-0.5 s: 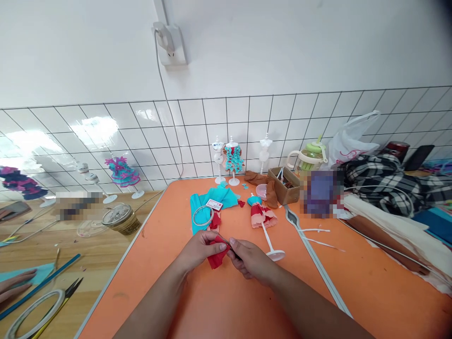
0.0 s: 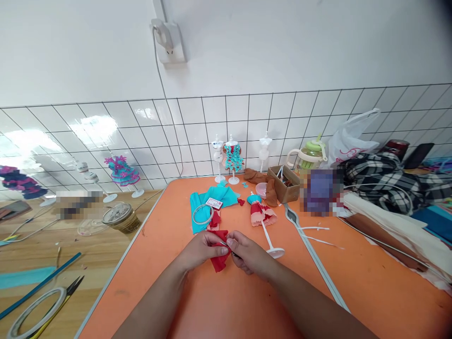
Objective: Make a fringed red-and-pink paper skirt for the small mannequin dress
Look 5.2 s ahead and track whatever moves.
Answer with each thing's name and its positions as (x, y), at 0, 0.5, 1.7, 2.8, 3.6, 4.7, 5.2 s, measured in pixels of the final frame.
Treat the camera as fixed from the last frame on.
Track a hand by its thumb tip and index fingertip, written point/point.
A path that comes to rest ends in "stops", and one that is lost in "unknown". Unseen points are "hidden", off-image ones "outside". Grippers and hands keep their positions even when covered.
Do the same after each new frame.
left hand: (230, 251)/(227, 255) (226, 246)/(227, 246) (234, 251)/(232, 255) stops
right hand: (227, 236)/(229, 246) (228, 236)/(232, 248) (229, 232)/(224, 240) (229, 235)/(223, 239) stops

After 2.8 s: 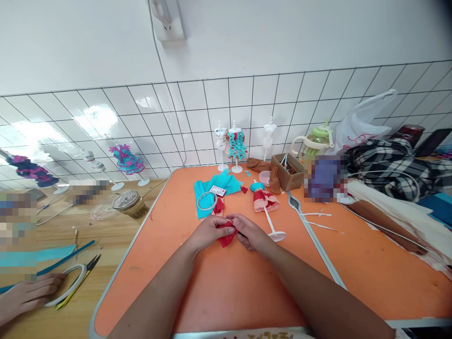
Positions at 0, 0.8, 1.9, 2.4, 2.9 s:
red crepe paper piece: (227, 235) (229, 236) (227, 238) (227, 237) (222, 227)
small black thread snips: (240, 234) (236, 231) (236, 231) (235, 229) (238, 223)
left hand: (237, 230)/(234, 236) (234, 227)/(234, 238) (232, 228)/(232, 238) (232, 228)/(233, 237) (228, 219)/(232, 222)
right hand: (232, 218)/(226, 222) (232, 216)/(224, 218) (231, 218)/(225, 219) (231, 218)/(225, 220) (230, 237)/(224, 219)

